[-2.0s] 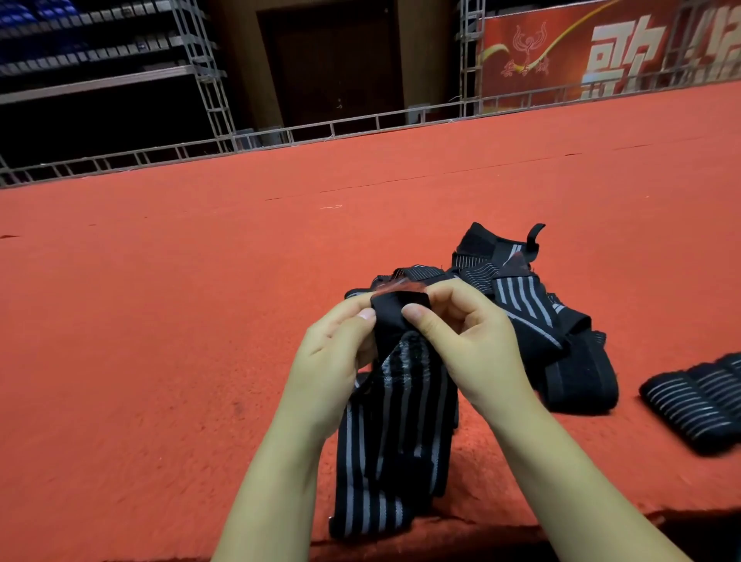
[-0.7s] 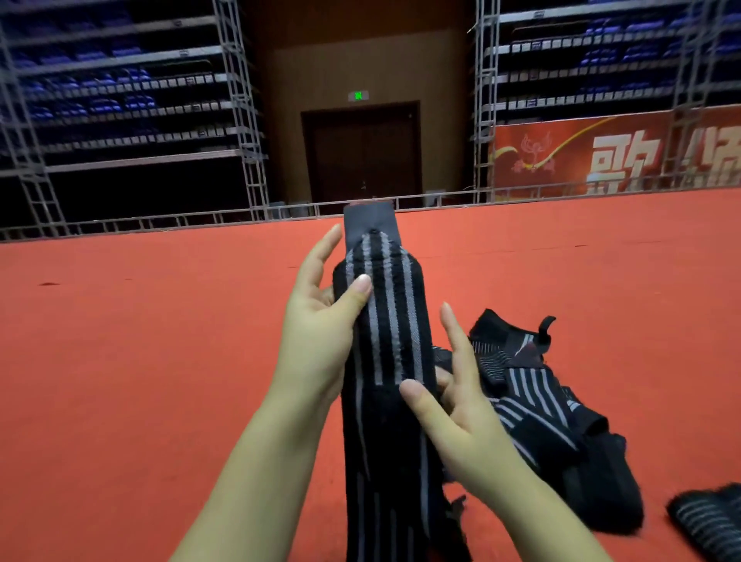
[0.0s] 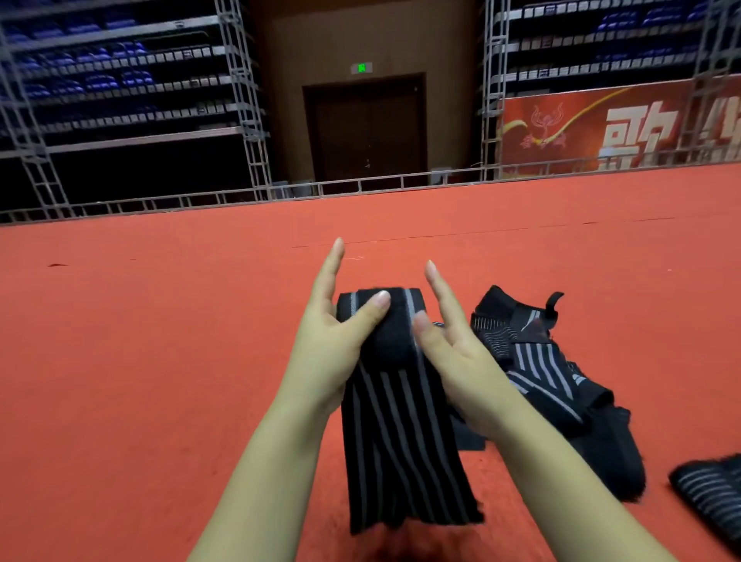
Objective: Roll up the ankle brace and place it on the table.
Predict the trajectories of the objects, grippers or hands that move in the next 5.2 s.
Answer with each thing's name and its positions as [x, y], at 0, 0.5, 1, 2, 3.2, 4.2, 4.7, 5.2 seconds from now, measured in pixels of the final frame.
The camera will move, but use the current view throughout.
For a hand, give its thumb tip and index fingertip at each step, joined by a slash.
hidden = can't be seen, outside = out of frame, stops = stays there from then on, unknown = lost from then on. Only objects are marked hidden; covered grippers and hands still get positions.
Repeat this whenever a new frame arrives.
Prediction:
black ankle wrap with grey stripes: [370, 400] [389, 373] [399, 364] [401, 460] [343, 434] [426, 423] [384, 461] [381, 459]
black ankle wrap with grey stripes: [411, 400] [404, 369] [411, 363] [418, 440] [445, 471] [538, 388] [454, 504] [454, 504]
black wrap with double grey stripe: [596, 440] [596, 440] [596, 440] [596, 440] [596, 440] [596, 440] [587, 438] [545, 420]
left hand: [388, 295]/[351, 230] [407, 383]/[368, 316] [385, 397]/[368, 354] [386, 406]/[378, 374] [291, 372]/[300, 353] [416, 379]/[427, 354] [494, 392]/[457, 405] [447, 402]/[452, 411]
right hand: [412, 316]/[428, 251] [426, 281]/[423, 251] [431, 290]/[431, 260] [425, 403]/[429, 396] [435, 409]/[435, 394] [555, 354]/[577, 359] [473, 455]/[495, 453] [539, 429]/[522, 410]

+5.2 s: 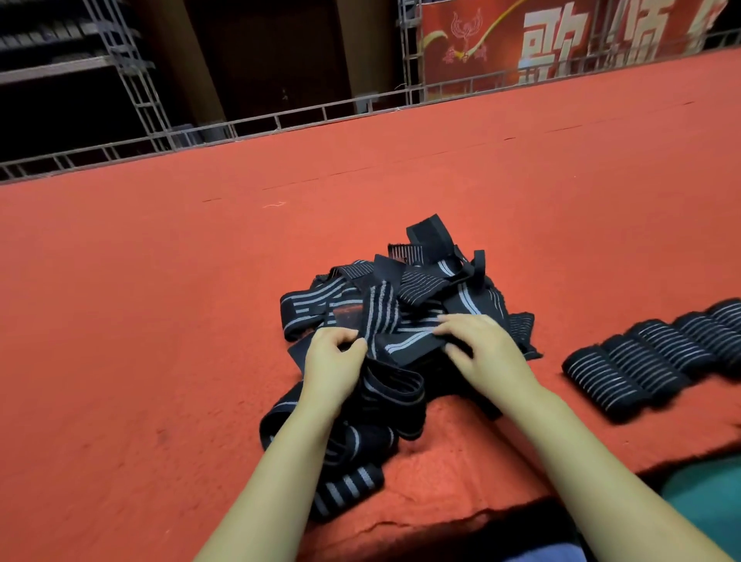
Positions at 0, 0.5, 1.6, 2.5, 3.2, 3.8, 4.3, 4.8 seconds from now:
black ankle wrap with grey stripes: [295, 411] [337, 341] [222, 367] [243, 403] [231, 454] [234, 456] [227, 426] [241, 374]
black ankle wrap with grey stripes: hidden hidden [273, 310] [292, 406] [271, 430] [272, 434] [261, 397] [268, 355]
black wrap with double grey stripe: [446, 342] [477, 354] [450, 376] stops
left hand: [360, 341]/[363, 349] [318, 330]/[325, 333] [221, 279]/[229, 269] [243, 334]/[239, 303] [224, 337]/[260, 302] [238, 331]/[260, 324] [263, 322]/[250, 291] [213, 249]/[137, 175]
right hand: [450, 348]/[434, 333] [467, 310]/[460, 306] [304, 196]/[284, 210] [288, 291]/[284, 317] [264, 321]/[266, 333] [252, 331]/[270, 336] [265, 241]/[273, 249] [260, 300]/[294, 233]

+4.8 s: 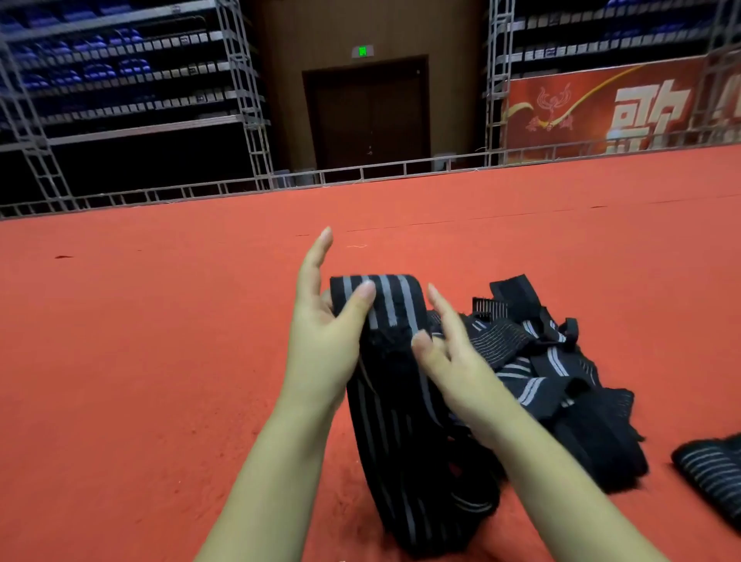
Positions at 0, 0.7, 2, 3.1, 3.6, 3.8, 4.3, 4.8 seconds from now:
black ankle wrap with grey stripes: [376, 388] [396, 336] [388, 280] [410, 264] [381, 370] [382, 402] [382, 403] [374, 418]
black ankle wrap with grey stripes: [399, 377] [419, 331] [400, 277] [421, 260] [397, 369] [397, 408] [395, 402] [390, 418]
black wrap with double grey stripe: [585, 423] [585, 423] [473, 383] [476, 416] [558, 409] stops
left hand: [369, 283]/[333, 222] [411, 301]/[346, 232] [347, 317]/[325, 291] [423, 380]/[410, 379] [332, 294]/[389, 314] [361, 314]/[371, 310] [361, 349]/[382, 355] [351, 367]/[364, 368]
right hand: [407, 328]/[424, 278] [427, 237]/[471, 204] [423, 237]/[460, 180] [452, 243]/[445, 210] [403, 332]/[372, 309] [411, 394]/[396, 376] [406, 368]/[408, 345] [407, 408]/[405, 389]

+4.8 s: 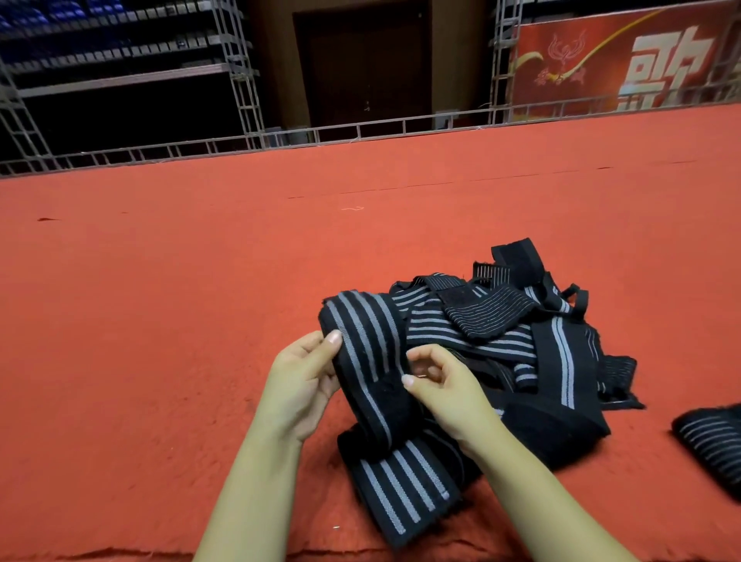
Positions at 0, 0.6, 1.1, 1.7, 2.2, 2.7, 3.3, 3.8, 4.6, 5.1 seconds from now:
black ankle wrap with grey stripes: [368, 388] [309, 388] [326, 386] [338, 375] [344, 357] [386, 338] [397, 341] [419, 359] [373, 342] [347, 348]
black ankle wrap with grey stripes: [384, 388] [442, 423] [452, 410] stops
black ankle wrap with grey stripes: hidden hidden [420, 317] [428, 318] [449, 247] [423, 213] [471, 291] [489, 289] [396, 242] [373, 268]
left hand: [343, 336]/[358, 336] [264, 329]/[238, 344] [310, 311]/[273, 264] [338, 309]/[317, 254] [336, 292]/[343, 256] [428, 224]/[416, 224] [423, 246]/[410, 264] [487, 275]/[468, 277] [379, 240]/[387, 243] [303, 249]/[304, 299]
right hand: [402, 377]/[401, 358] [495, 352]/[500, 342] [419, 316]/[413, 290] [439, 331]/[442, 303] [430, 198]/[433, 196] [381, 91]/[394, 98] [519, 315]/[511, 322] [516, 257]/[512, 256] [440, 271]/[436, 245] [506, 278]/[483, 250]

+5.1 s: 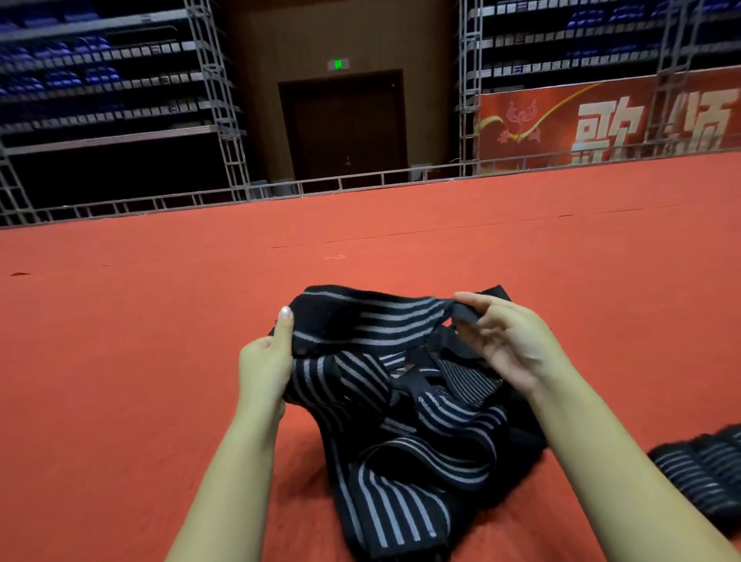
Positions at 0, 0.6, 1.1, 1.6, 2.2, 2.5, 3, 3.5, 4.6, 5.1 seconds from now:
black ankle wrap with grey stripes: [330, 400] [302, 418] [335, 418] [353, 444] [327, 423] [376, 425] [342, 450] [347, 455] [351, 447] [356, 447]
black ankle wrap with grey stripes: [353, 321] [402, 373] [387, 394] [396, 385] [414, 404] [413, 389] [403, 401] [399, 407] [385, 415] [386, 416]
left hand: [287, 305]/[287, 353] [241, 306]/[259, 326] [331, 350]/[336, 328] [362, 384]/[351, 379] [294, 356]/[280, 332] [355, 357]/[362, 330] [333, 381]/[321, 355] [338, 371]/[323, 366] [346, 330]/[374, 320] [348, 343]/[382, 330]
right hand: [475, 326]/[452, 302] [529, 289]/[527, 300] [424, 327]/[432, 341] [389, 368]/[394, 376] [412, 358]/[427, 375] [404, 346]/[405, 358] [445, 338]/[431, 338] [389, 365]/[368, 354] [376, 331]/[382, 337] [379, 331]/[382, 339]

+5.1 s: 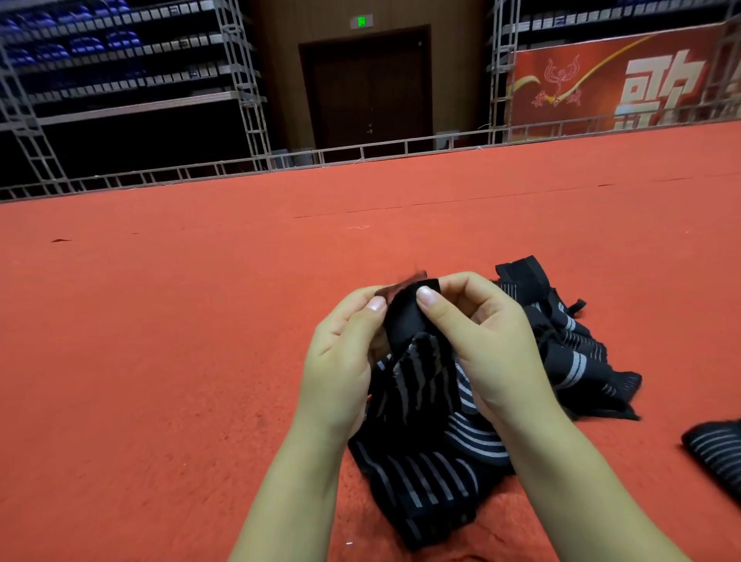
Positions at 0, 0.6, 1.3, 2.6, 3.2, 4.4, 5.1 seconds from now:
black ankle wrap with grey stripes: [391, 406] [393, 405] [353, 314] [373, 267] [367, 251] [334, 369] [369, 418]
black ankle wrap with grey stripes: [423, 377] [415, 376] [390, 259] [391, 254] [383, 244] [346, 356] [380, 405]
left hand: [384, 302]/[420, 291] [388, 295]/[399, 294] [397, 225]/[348, 178] [388, 274]/[365, 264] [343, 272]/[336, 283] [350, 297]/[342, 284] [325, 343]/[344, 325]
right hand: [416, 292]/[420, 300] [406, 289]/[420, 283] [414, 139]/[465, 93] [409, 170]/[396, 155] [426, 164]/[423, 137] [353, 345]/[378, 289] [384, 355]/[372, 324]

